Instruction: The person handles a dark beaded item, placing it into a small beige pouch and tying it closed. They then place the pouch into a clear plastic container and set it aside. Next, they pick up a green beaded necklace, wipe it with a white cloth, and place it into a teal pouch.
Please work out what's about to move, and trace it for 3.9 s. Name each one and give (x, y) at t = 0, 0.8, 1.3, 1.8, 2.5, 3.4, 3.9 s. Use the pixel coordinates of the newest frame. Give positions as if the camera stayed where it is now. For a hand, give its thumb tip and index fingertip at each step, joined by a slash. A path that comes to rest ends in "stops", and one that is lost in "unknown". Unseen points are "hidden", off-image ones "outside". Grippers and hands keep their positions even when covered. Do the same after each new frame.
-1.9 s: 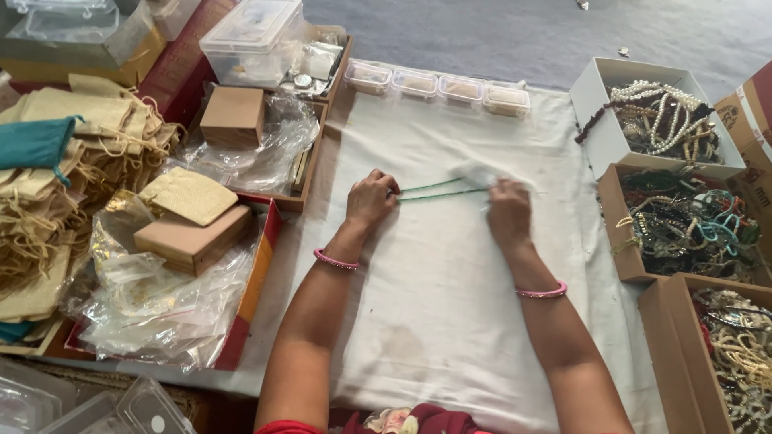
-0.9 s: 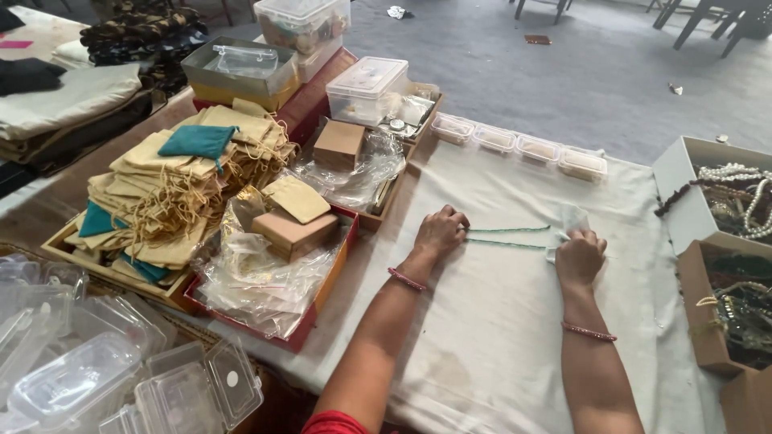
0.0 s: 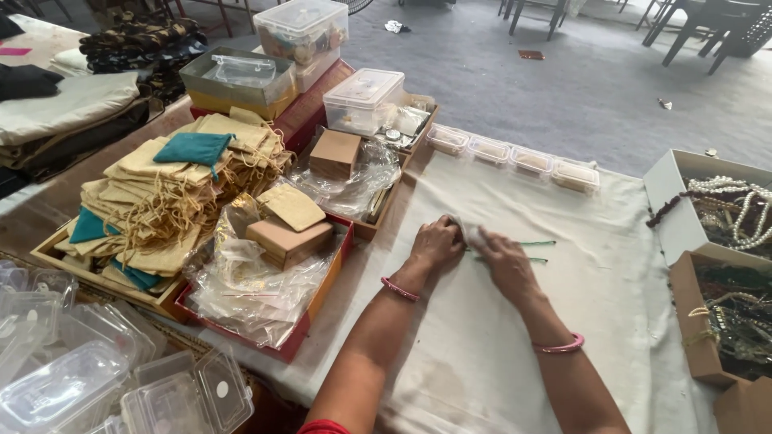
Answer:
green beaded necklace: (528, 251) (484, 248) (486, 245) (486, 248) (496, 234) (557, 237) (502, 241)
white cloth: (474, 236) (483, 227) (515, 234) (537, 226) (545, 225) (496, 229) (531, 218)
left hand: (464, 245)/(457, 237) (465, 244)/(458, 230) (459, 239)/(462, 235) (461, 232)/(451, 233) (462, 229)/(455, 213) (460, 236)/(460, 237) (431, 218)/(434, 209)
right hand: (494, 250)/(477, 234) (511, 253)/(491, 234) (524, 242)/(506, 228) (562, 237)/(555, 227) (543, 231)/(534, 221) (520, 244)/(502, 233) (552, 236)/(539, 220)

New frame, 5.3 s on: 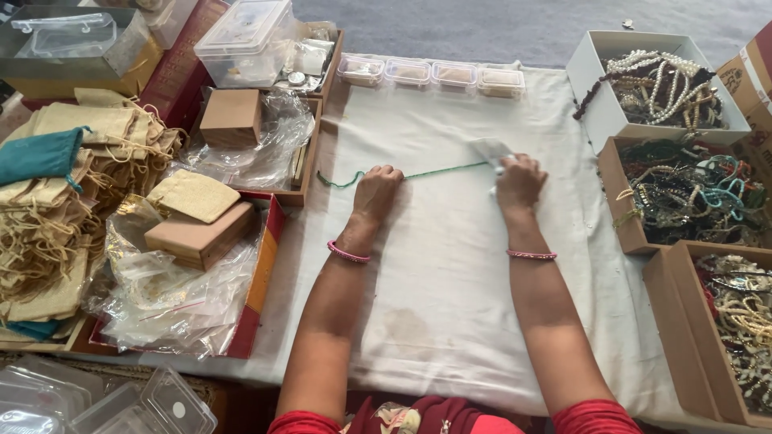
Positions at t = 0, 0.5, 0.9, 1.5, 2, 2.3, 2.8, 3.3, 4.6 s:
green beaded necklace: (428, 172) (431, 178) (417, 176) (422, 169) (417, 176) (415, 178) (433, 181) (412, 180) (458, 171)
white cloth: (495, 156) (523, 175) (523, 175) (523, 175) (523, 175) (523, 175) (510, 156) (431, 163) (429, 189)
left hand: (396, 179)/(398, 178) (421, 179)/(426, 180) (385, 164)/(390, 160) (381, 176)/(378, 165) (385, 177)/(380, 174) (376, 175)/(377, 167) (387, 180)/(385, 172) (383, 178)/(381, 175) (392, 176)/(382, 178)
right hand: (503, 166)/(495, 159) (419, 206)/(425, 151) (442, 181)/(439, 166) (454, 178)/(458, 169) (444, 184)/(455, 176) (451, 175)/(447, 169) (513, 169)/(509, 160) (436, 185)/(435, 174) (413, 209)/(407, 183)

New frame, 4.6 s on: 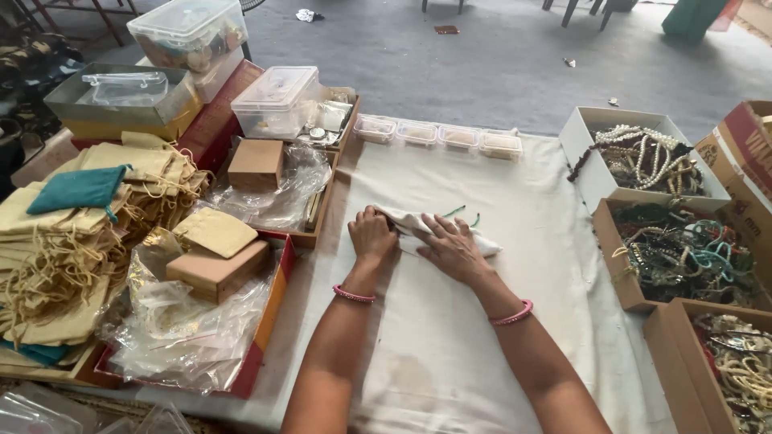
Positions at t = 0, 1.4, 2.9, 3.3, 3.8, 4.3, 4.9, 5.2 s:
green beaded necklace: (461, 216) (459, 212) (434, 228) (440, 225) (436, 229) (425, 235) (439, 228) (425, 224)
white cloth: (434, 231) (448, 228) (478, 220) (477, 219) (475, 220) (460, 226) (538, 228) (538, 228)
left hand: (398, 219)/(389, 220) (403, 223)/(389, 215) (400, 222)/(407, 218) (415, 245)/(411, 240) (414, 240)/(406, 240) (413, 235)/(409, 228) (404, 222)/(399, 215) (375, 215)/(374, 208)
right hand: (419, 250)/(413, 225) (437, 231)/(426, 227) (479, 216)/(464, 213) (476, 216)/(462, 210) (462, 221)/(447, 217) (438, 227)/(436, 213) (482, 215)/(481, 207) (471, 231)/(470, 225)

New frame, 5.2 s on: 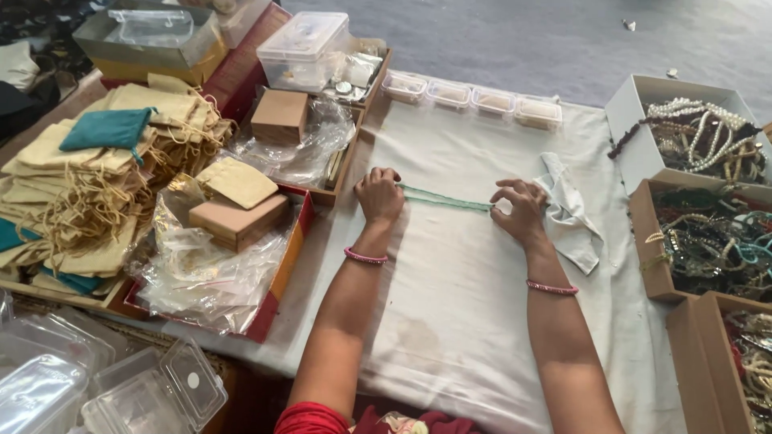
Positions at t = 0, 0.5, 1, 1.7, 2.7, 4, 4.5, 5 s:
green beaded necklace: (446, 199) (445, 198) (468, 189) (458, 191) (450, 191) (473, 188) (466, 189) (460, 189)
white cloth: (567, 212) (567, 212) (552, 197) (520, 190) (489, 174) (585, 194) (582, 204) (582, 204)
left hand: (396, 185)/(396, 177) (402, 186)/(399, 177) (434, 202)/(433, 188) (424, 194)/(422, 193) (429, 197)/(428, 194) (431, 197)/(426, 192) (445, 189)/(440, 190) (462, 206)/(455, 200)
right hand: (494, 210)/(494, 204) (489, 202)/(490, 198) (542, 188)/(538, 178) (523, 195)/(515, 183) (482, 185)/(483, 165) (536, 189)/(560, 168) (503, 195)/(499, 195) (499, 190)/(499, 179)

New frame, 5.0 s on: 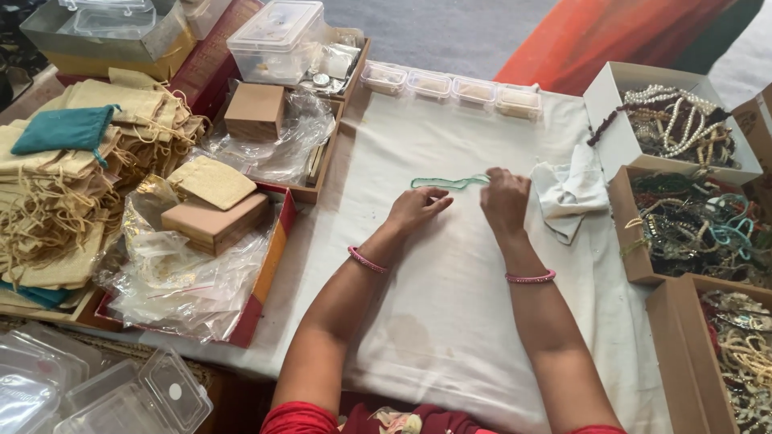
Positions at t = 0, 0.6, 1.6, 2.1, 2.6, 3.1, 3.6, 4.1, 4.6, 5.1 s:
green beaded necklace: (449, 183) (460, 183) (453, 189) (449, 196) (444, 195) (430, 177) (435, 195) (431, 181) (435, 197) (436, 202)
left hand: (451, 201)/(444, 194) (426, 173)/(430, 195) (423, 172)/(432, 166) (438, 190)/(445, 199) (438, 187)/(440, 185) (422, 172)/(436, 173) (432, 187)/(435, 194) (427, 176)/(434, 176) (432, 191)/(433, 198) (434, 192)/(436, 192)
right hand: (489, 184)/(488, 173) (438, 213)/(437, 178) (437, 206)/(443, 197) (448, 191)/(456, 188) (444, 203)/(447, 201) (438, 201)/(441, 199) (448, 188)/(449, 187) (433, 203)/(430, 197) (437, 197)/(441, 185) (439, 200)/(438, 191)

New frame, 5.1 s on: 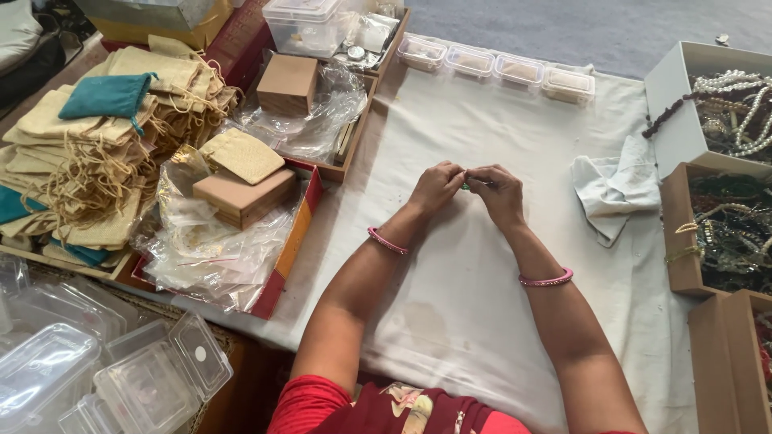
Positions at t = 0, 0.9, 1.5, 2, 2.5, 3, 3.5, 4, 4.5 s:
small clear plastic bag: hidden hidden hidden hidden hidden (376, 86) (459, 160) (455, 161) (450, 162)
left hand: (465, 174)/(466, 173) (461, 189)/(466, 182) (462, 179)/(466, 167) (446, 190)/(464, 164) (188, 210)/(178, 183) (374, 79)/(373, 71) (457, 169)/(457, 155) (464, 163)/(454, 151) (457, 159)/(452, 143)
right hand: (469, 182)/(468, 172) (466, 191)/(464, 172) (479, 170)/(462, 166) (481, 163)/(467, 158) (478, 162)/(468, 160) (485, 163)/(470, 164) (475, 172)/(463, 172) stops

